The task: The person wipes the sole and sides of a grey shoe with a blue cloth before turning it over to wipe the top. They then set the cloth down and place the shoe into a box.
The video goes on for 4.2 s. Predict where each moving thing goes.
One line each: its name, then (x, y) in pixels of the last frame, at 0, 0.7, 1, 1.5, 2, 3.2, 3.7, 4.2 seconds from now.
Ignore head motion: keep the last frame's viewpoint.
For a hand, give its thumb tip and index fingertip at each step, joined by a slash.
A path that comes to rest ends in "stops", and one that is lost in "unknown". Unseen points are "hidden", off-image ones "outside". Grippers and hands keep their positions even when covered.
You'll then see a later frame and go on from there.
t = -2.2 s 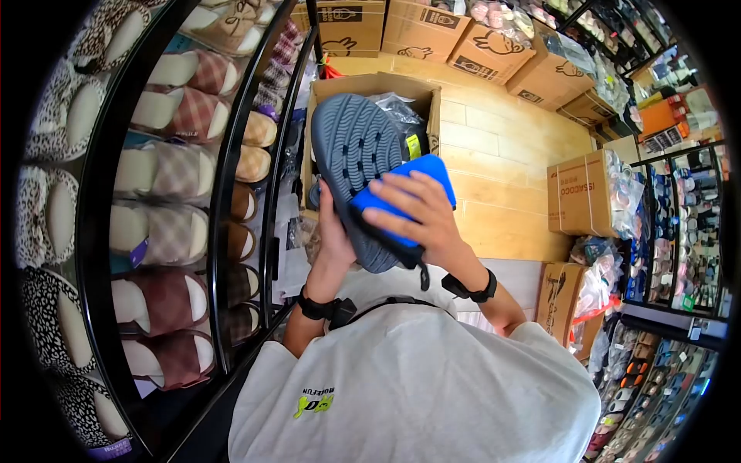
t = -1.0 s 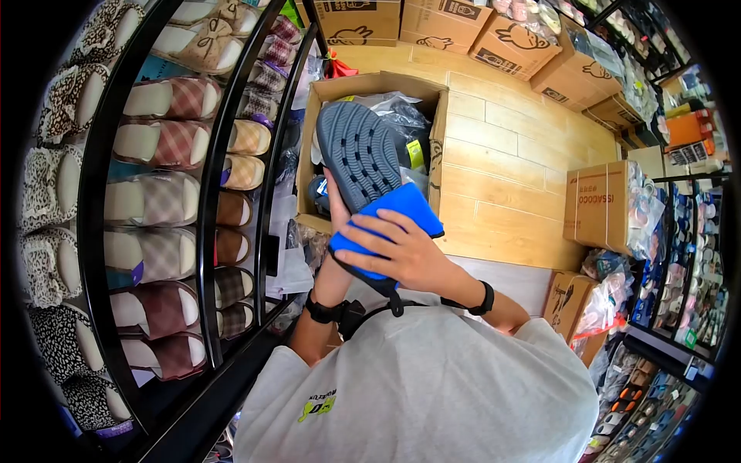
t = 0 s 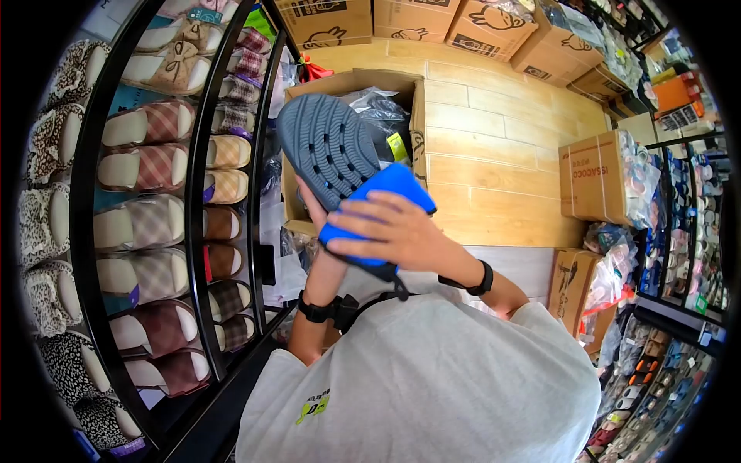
grey perforated shoe: (338, 174) (363, 171) (371, 177) (404, 163) (338, 151) (373, 189) (372, 188) (362, 185)
blue cloth with black trim: (376, 216) (390, 222) (416, 199) (435, 201) (465, 202) (405, 199) (412, 197) (397, 211)
left hand: (303, 175)/(316, 154) (327, 177)/(345, 156) (329, 169)/(381, 159) (353, 148)/(416, 149) (274, 158)/(330, 131) (330, 178)/(379, 176) (326, 174)/(382, 171) (323, 180)/(361, 168)
right hand: (370, 244)/(335, 237) (379, 240)/(348, 227) (401, 212)/(383, 181) (418, 221)/(398, 196) (451, 206)/(465, 166) (388, 229)/(361, 206) (394, 221)/(374, 194) (382, 234)/(357, 212)

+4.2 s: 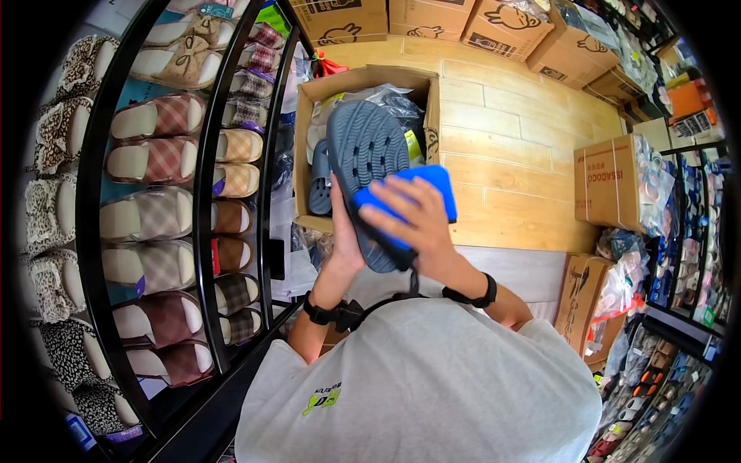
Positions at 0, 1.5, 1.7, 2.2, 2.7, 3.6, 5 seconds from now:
grey perforated shoe: (372, 182) (371, 183) (363, 179) (356, 180) (363, 184) (363, 182) (355, 183)
blue cloth with black trim: (406, 210) (401, 218) (407, 207) (397, 226) (393, 234) (386, 246) (373, 231)
left hand: (332, 176)/(371, 165) (332, 181)/(363, 165) (326, 173)/(365, 156) (313, 174)/(352, 154) (319, 175)/(365, 157) (318, 164)/(359, 148) (313, 173)/(349, 156)
right hand: (391, 233)/(365, 209) (387, 239)/(362, 227) (389, 229)/(372, 202) (385, 251)/(361, 231) (383, 256)/(358, 241) (380, 268)/(348, 263) (372, 252)/(337, 248)

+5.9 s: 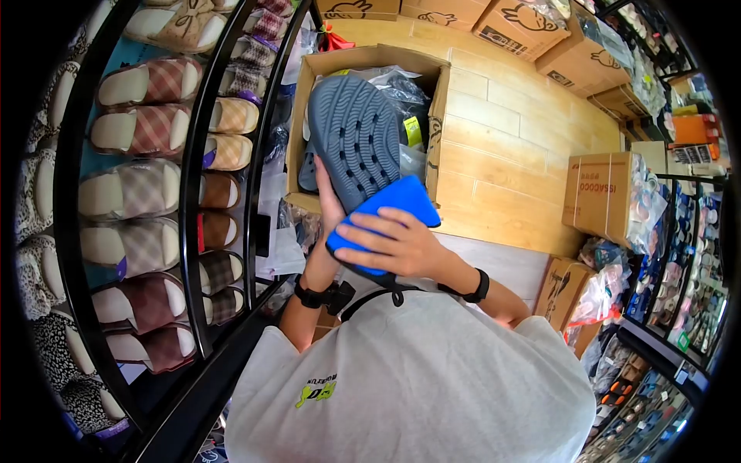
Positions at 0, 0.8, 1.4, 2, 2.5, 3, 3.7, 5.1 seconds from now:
grey perforated shoe: (359, 163) (365, 165) (318, 182) (311, 190) (296, 189) (268, 201) (290, 208) (264, 226)
blue cloth with black trim: (383, 225) (383, 223) (331, 228) (332, 223) (320, 233) (277, 232) (293, 283) (286, 274)
left hand: (311, 152)/(353, 134) (319, 147)/(361, 138) (280, 163)/(320, 153) (276, 170)/(324, 165) (259, 173)/(303, 159) (223, 195)/(267, 173) (247, 192)/(293, 179) (224, 223)/(267, 200)
right hand: (375, 252)/(342, 246) (372, 244)/(344, 232) (327, 253)/(294, 246) (321, 240)/(297, 211) (309, 250)/(287, 225) (280, 252)/(240, 240) (290, 299)/(258, 291) (285, 285)/(255, 271)

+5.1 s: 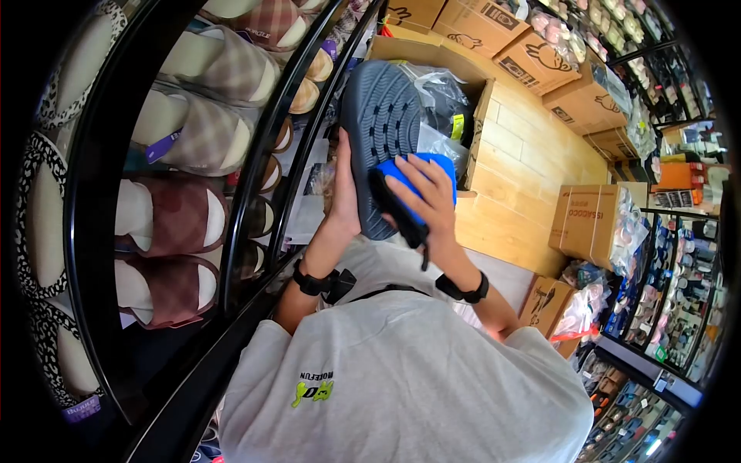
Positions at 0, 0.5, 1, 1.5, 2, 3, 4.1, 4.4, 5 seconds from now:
grey perforated shoe: (381, 147) (393, 144) (381, 147) (381, 151) (379, 159) (360, 158) (412, 172) (403, 181) (371, 179)
blue cloth with black trim: (412, 192) (430, 201) (407, 216) (405, 224) (416, 216) (417, 214) (453, 187) (417, 202) (383, 187)
left hand: (336, 130)/(386, 125) (351, 125)/(402, 121) (338, 128)/(384, 118) (335, 128)/(381, 117) (339, 131)/(395, 132) (322, 136)/(378, 131) (372, 143)/(423, 148) (360, 163)/(414, 164) (344, 153)/(402, 157)
right hand: (394, 212)/(381, 181) (402, 215)/(400, 185) (392, 234)/(373, 214) (396, 241)/(372, 222) (403, 241)/(379, 220) (410, 230)/(393, 199) (424, 198)/(425, 162) (391, 252)/(369, 209) (659, 407)/(653, 423)

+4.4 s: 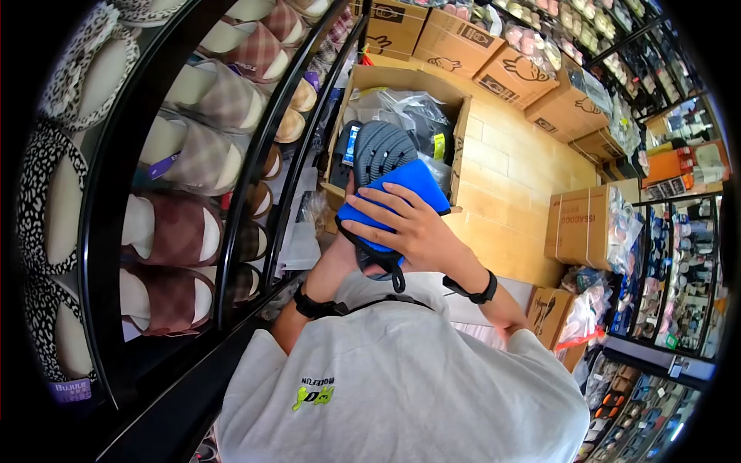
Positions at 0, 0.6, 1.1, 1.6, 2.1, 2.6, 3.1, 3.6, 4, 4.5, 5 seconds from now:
grey perforated shoe: (382, 194) (352, 195) (357, 201) (353, 205) (356, 206) (367, 199) (376, 198) (378, 208) (383, 211) (392, 197) (411, 176)
blue cloth with black trim: (393, 208) (364, 201) (366, 206) (365, 208) (366, 209) (378, 210) (386, 227) (403, 208) (409, 203) (407, 215) (439, 167)
left hand: (342, 181)/(390, 177) (326, 173)/(379, 172) (325, 176)/(383, 177) (325, 178)/(378, 178) (325, 179)/(381, 178) (332, 174)/(385, 174) (341, 178)/(376, 169) (343, 178)/(384, 182) (351, 181)/(393, 187) (364, 170)/(396, 174) (384, 147)/(416, 158)
right hand: (373, 258)/(348, 217) (671, 370)/(667, 387) unknown

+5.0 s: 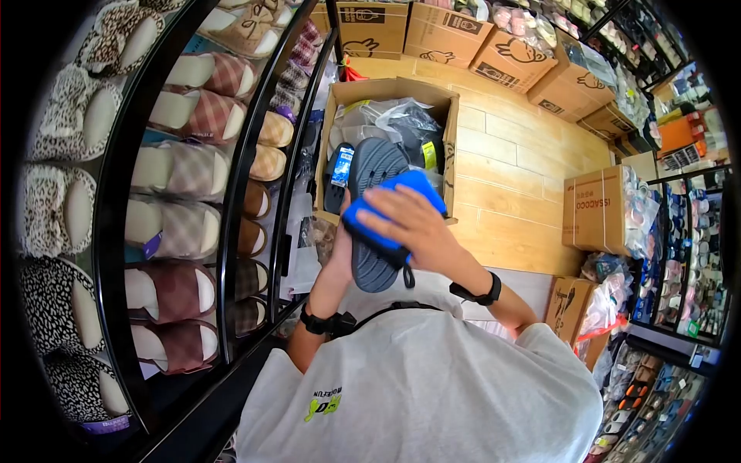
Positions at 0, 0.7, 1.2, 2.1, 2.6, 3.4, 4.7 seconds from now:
grey perforated shoe: (377, 213) (401, 184) (406, 178) (387, 197) (392, 192) (388, 212) (392, 211)
blue cloth with black trim: (394, 211) (423, 177) (439, 162) (432, 182) (430, 198) (453, 174) (405, 255)
left hand: (344, 190)/(383, 192) (360, 170)/(394, 171) (359, 180)/(385, 166) (364, 210)/(378, 197) (362, 216)/(380, 201) (356, 225)/(380, 207) (356, 211)/(389, 206)
right hand: (389, 242)/(360, 214) (404, 211)/(392, 173) (416, 193)/(411, 162) (411, 210)/(407, 181) (413, 221)/(400, 210) (428, 199)/(444, 151) (412, 296)/(374, 282)

